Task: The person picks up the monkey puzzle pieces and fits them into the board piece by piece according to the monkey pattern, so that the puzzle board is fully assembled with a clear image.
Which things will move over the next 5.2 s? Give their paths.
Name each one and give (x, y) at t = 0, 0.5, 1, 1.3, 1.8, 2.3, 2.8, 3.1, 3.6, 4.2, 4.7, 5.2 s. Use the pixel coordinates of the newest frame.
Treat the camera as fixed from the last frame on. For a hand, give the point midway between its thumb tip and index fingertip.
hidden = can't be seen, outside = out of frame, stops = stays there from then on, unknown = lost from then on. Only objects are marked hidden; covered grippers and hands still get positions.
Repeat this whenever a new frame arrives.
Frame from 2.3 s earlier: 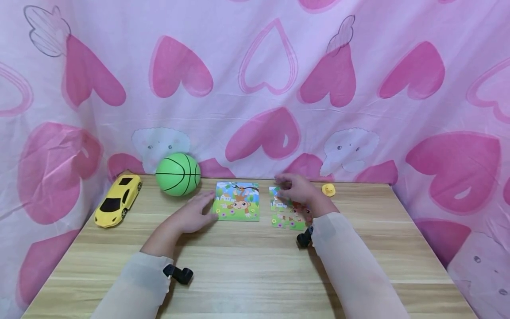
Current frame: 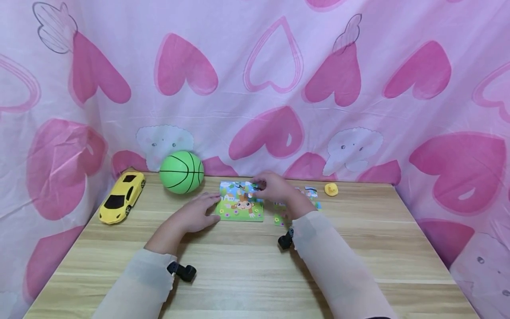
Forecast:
puzzle piece with cloud and sky: (250, 189) (227, 188) (226, 187) (227, 187) (227, 187) (230, 190) stops
right hand: (251, 190) (233, 189) (229, 188) (229, 189) (228, 189) (233, 181) (258, 175) (276, 175) (292, 182) (296, 188) stops

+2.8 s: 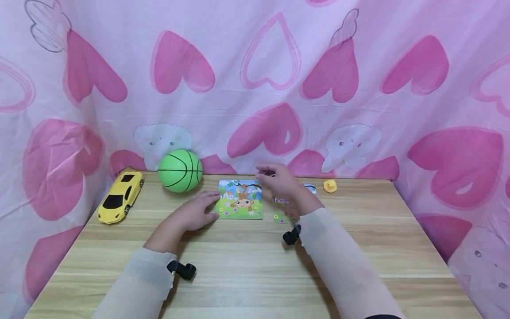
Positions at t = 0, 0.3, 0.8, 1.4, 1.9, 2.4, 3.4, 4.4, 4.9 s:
puzzle piece with branch and monkey tail: (292, 189) (292, 189) (292, 189) (291, 189) (291, 189) (291, 185) (268, 185) (244, 189) (244, 190)
right hand: (256, 172) (275, 173) (291, 179) (295, 185) (295, 187) (294, 186) (271, 181) (245, 186) (243, 190)

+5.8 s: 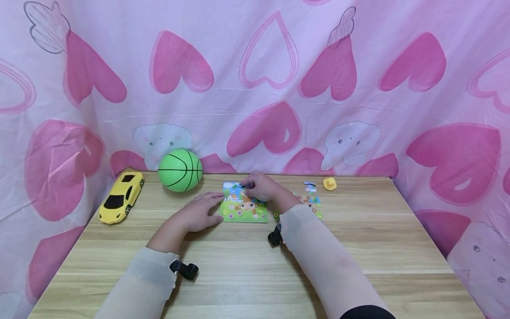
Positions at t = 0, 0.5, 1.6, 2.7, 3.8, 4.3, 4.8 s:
puzzle piece with branch tip and sky: (311, 187) (311, 187) hidden (310, 187) (310, 187) (308, 186) (293, 182)
right hand: (242, 188) (245, 184) (302, 182) (314, 186) (313, 188) (311, 183) (295, 178)

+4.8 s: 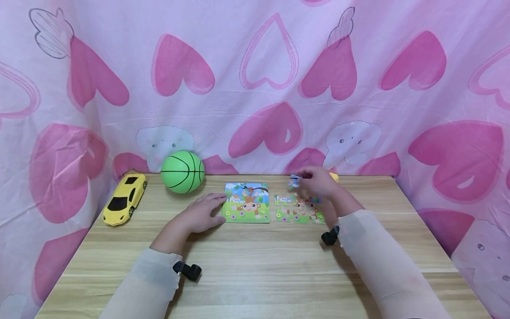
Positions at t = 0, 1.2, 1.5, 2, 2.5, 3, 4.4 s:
puzzle piece with branch tip and sky: (295, 182) (260, 187) stops
right hand: (296, 178) (260, 185) (259, 189) (258, 189) (257, 190) (257, 190) (283, 194)

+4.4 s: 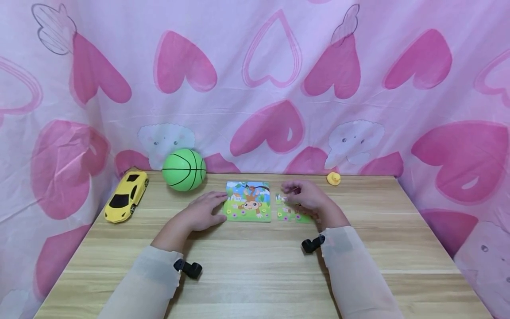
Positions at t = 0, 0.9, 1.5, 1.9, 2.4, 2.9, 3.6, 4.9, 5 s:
puzzle piece with white lettering: (281, 198) (282, 198) (283, 196) (282, 196) (268, 196) (249, 196) (235, 197) stops
right hand: (285, 193) (285, 195) (284, 196) (283, 195) (270, 192) (249, 194) (235, 195) (233, 200) (233, 200)

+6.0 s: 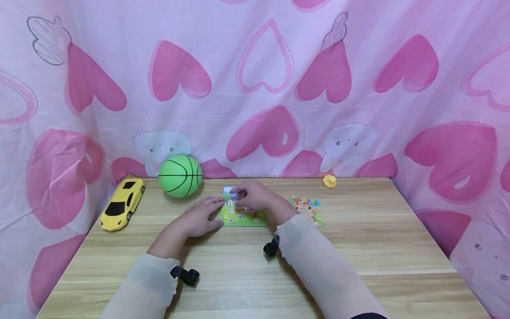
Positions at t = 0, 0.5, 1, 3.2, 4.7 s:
right hand: (232, 200) (257, 191) (283, 188) (299, 202) (294, 190)

